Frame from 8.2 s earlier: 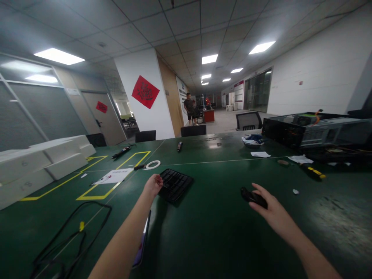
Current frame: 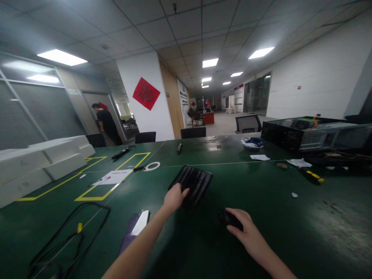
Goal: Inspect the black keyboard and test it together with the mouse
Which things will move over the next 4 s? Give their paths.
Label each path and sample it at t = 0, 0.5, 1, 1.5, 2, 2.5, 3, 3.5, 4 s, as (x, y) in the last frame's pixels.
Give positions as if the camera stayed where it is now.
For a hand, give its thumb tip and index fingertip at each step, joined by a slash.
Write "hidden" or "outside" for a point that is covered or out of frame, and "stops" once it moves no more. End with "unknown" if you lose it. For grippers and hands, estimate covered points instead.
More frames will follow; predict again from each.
black keyboard: (191, 184) (235, 229) (236, 231) stops
left hand: (187, 191)/(182, 192) (223, 230)/(219, 217) (215, 227)/(216, 216) (214, 219)/(211, 219) (218, 222)/(216, 221) (215, 224)/(215, 228) (214, 225)/(218, 222) (213, 226)/(218, 225) (212, 220)/(211, 215)
right hand: (232, 228)/(227, 210) (237, 218)/(229, 223) unknown

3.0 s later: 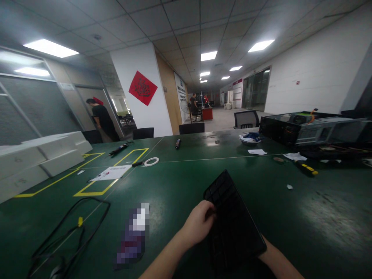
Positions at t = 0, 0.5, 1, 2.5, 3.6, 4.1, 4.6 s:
black keyboard: (234, 222) (234, 222) (234, 222) (153, 180) (154, 182) (176, 181) (200, 180)
black mouse: hidden hidden hidden (297, 205) (297, 205) (296, 205) (247, 194)
left hand: (212, 216)/(216, 214) (210, 217)/(216, 216) (210, 212)/(209, 207) (154, 178)/(151, 180) (176, 185)/(179, 189) unknown
right hand: (236, 207)/(228, 207) (237, 207)/(229, 209) (235, 207)/(225, 205) (297, 207)/(296, 200) (297, 208)/(297, 199) (298, 207)/(296, 200) (249, 200)/(244, 186)

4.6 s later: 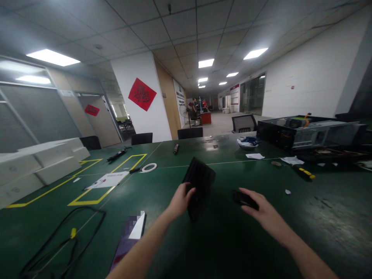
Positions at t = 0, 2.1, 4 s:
black keyboard: (198, 187) (232, 223) (231, 221)
left hand: (191, 189)/(190, 185) (217, 214)/(213, 216) (215, 223)/(212, 212)
right hand: (248, 207)/(243, 192) (232, 213)/(229, 217) (229, 217)/(226, 211)

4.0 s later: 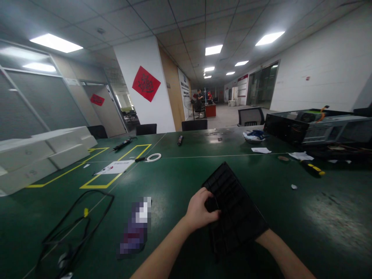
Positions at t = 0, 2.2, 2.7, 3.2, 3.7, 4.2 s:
black keyboard: (234, 210) (173, 174) (220, 192) (233, 210) stops
black mouse: hidden (309, 208) (239, 201) hidden hidden hidden
left hand: (217, 211)/(214, 200) (173, 178)/(171, 178) (214, 194)/(210, 187) (211, 200)/(210, 192) (211, 198)/(211, 200) (218, 201)/(214, 204)
right hand: (232, 206)/(229, 200) (310, 209)/(307, 202) (232, 204)/(228, 191) (237, 199)/(227, 198) (232, 197)/(221, 204) (231, 197)/(223, 204)

